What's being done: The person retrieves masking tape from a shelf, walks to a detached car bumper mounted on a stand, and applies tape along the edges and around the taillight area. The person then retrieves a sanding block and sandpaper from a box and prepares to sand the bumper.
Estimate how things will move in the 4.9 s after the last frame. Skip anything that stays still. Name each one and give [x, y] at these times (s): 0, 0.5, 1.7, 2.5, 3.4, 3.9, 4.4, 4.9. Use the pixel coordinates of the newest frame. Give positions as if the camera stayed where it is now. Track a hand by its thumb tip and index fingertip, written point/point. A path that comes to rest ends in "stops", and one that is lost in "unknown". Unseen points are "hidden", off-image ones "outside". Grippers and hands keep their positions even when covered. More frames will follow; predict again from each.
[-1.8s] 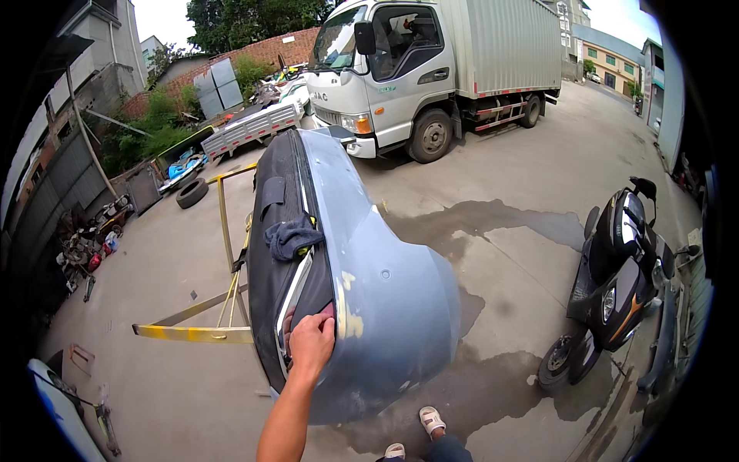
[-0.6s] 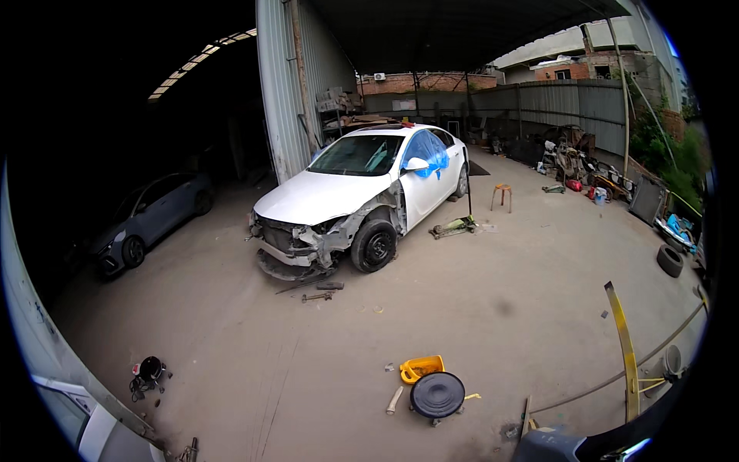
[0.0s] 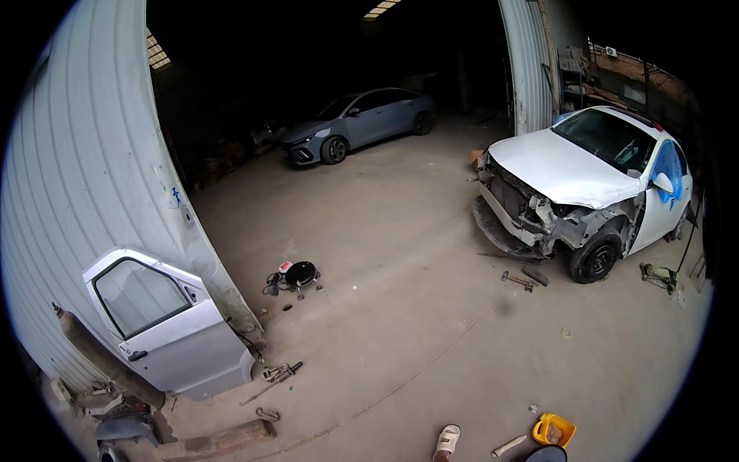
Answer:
left hand: outside [355, 428]/[357, 430] [350, 311]/[351, 314] [323, 250]/[323, 251] [307, 222]/[307, 226] [298, 226]/[301, 228] [269, 228]/[271, 230] [236, 237]/[239, 239]
right hand: outside [497, 381]/[497, 383] [402, 234]/[403, 237] [398, 217]/[398, 218] [350, 197]/[352, 196] [311, 199]/[310, 199] [259, 203]/[259, 204] [231, 222]/[232, 222]

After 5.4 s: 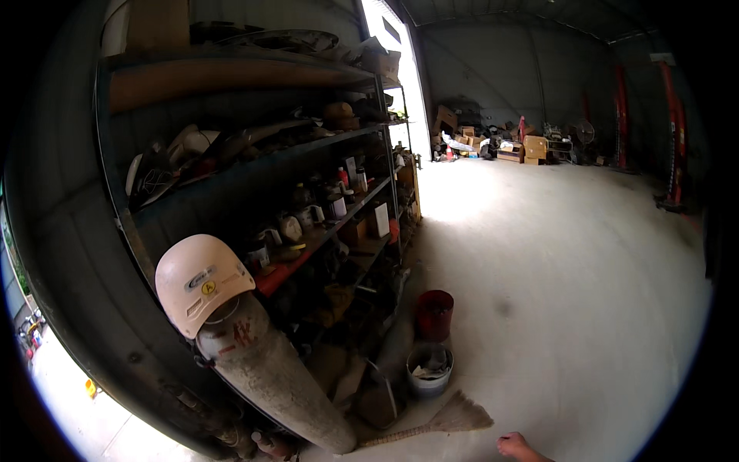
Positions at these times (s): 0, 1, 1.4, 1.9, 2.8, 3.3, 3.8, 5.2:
yellow masking tape roll: [297, 247] [297, 247] [303, 238] [284, 309] hidden hidden hidden hidden
left hand: outside [369, 459]/[376, 461] [432, 461]/[438, 461] [422, 461]/outside unknown
right hand: [499, 440]/[498, 443] [307, 259]/[305, 251] [306, 249]/[308, 249] [400, 404]/[400, 405] unknown

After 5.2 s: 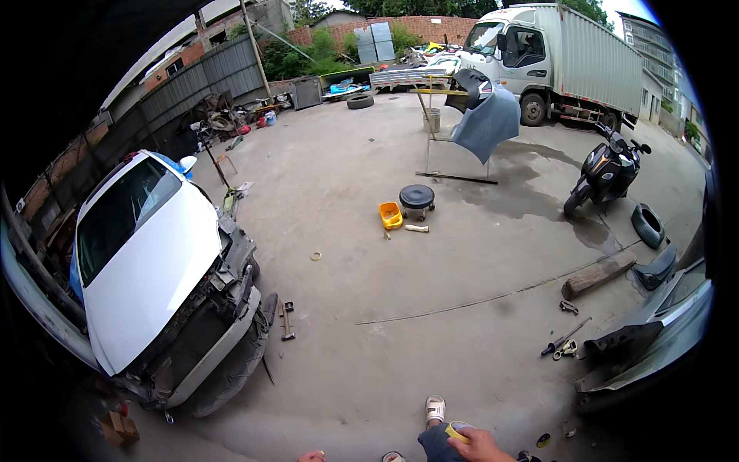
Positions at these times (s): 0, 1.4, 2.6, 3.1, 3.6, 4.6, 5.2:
yellow masking tape roll: [458, 433] [349, 223] [323, 220] [300, 190] [282, 167] hidden hidden
thin yellow masking tape roll: [315, 255] [315, 255] [275, 201] [217, 188] hidden hidden hidden
left hand: [319, 454]/[323, 456] [302, 264]/[301, 267] [273, 206]/[276, 209] [219, 189]/[218, 190] [175, 205]/[173, 206] [296, 130]/[295, 132] [331, 116]/[331, 118]
right hand: [451, 441]/[453, 432] [342, 225]/[343, 228] [316, 223]/[318, 227] [314, 201]/[317, 205] [276, 170]/[280, 171] [292, 129]/[294, 131] [328, 112]/[331, 113]

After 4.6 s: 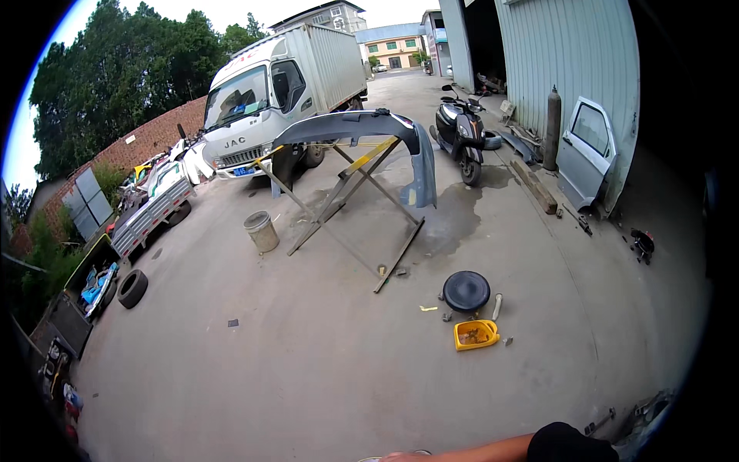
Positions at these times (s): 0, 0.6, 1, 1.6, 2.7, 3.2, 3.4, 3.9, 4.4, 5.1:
yellow masking tape roll: hidden hidden hidden hidden [207, 195] [224, 173] [235, 165] [257, 156] [270, 158] [274, 160]
left hand: outside [271, 358]/[275, 363] [259, 309]/[264, 315] [226, 261]/[230, 263] [204, 202]/[204, 205] [225, 170]/[226, 173] [236, 161]/[237, 163] [261, 153]/[262, 152] [272, 162]/[274, 161] [276, 163]/[279, 163]
right hand: outside [281, 357]/[280, 352] [261, 291]/[260, 290] [226, 243]/[225, 246] [206, 195]/[206, 196] [220, 170]/[223, 173] [232, 163]/[234, 166] [255, 155]/[257, 158] [270, 161]/[272, 160] [273, 165]/[275, 162]

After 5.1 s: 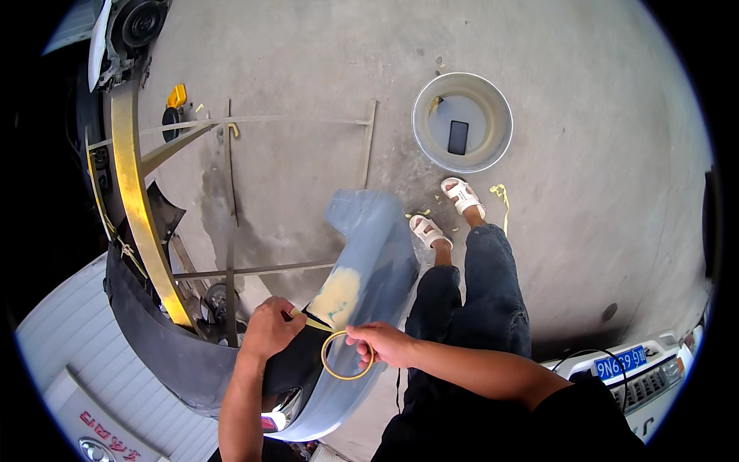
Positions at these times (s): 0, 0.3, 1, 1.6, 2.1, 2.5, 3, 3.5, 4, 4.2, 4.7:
yellow masking tape roll: [348, 355] [343, 354] [342, 353] [338, 352] [338, 354] [338, 351] [339, 347] [361, 341] [355, 347] stops
left hand: [301, 318]/[290, 315] [302, 318]/[291, 313] [300, 315]/[290, 312] [297, 316]/[288, 316] [299, 314]/[288, 314] [296, 315]/[282, 311] [302, 331]/[315, 320] [304, 330]/[318, 322] [308, 329]/[321, 322] stops
right hand: [348, 328]/[351, 345] [345, 327]/[348, 345] [344, 324]/[346, 344] [342, 323]/[342, 342] [340, 325]/[341, 345] [342, 323]/[342, 342] [341, 321]/[343, 339] [371, 323]/[367, 336] [366, 330]/[361, 342] stops

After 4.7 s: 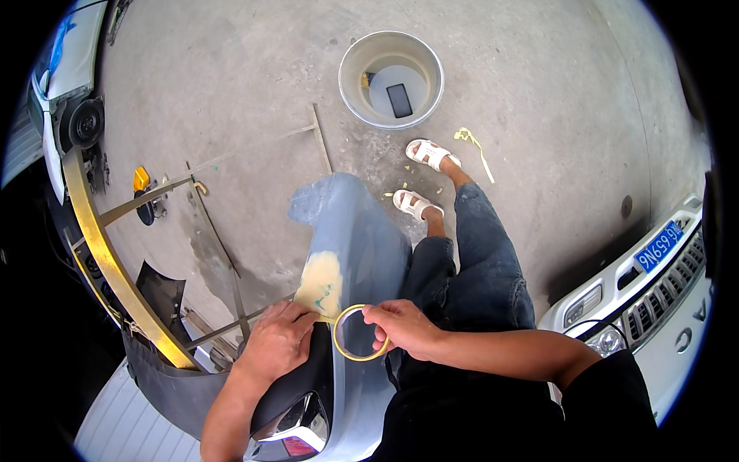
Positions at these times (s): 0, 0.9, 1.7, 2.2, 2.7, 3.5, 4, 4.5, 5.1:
yellow masking tape roll: [361, 333] [355, 341] [353, 372] [344, 376] [345, 369] [347, 399] stops
right hand: [366, 308]/[367, 325] [362, 319]/[364, 337] [357, 347]/[358, 367] [347, 351]/[348, 370] [353, 337]/[347, 360] [330, 355]/[346, 390] [328, 356]/[350, 384] stops

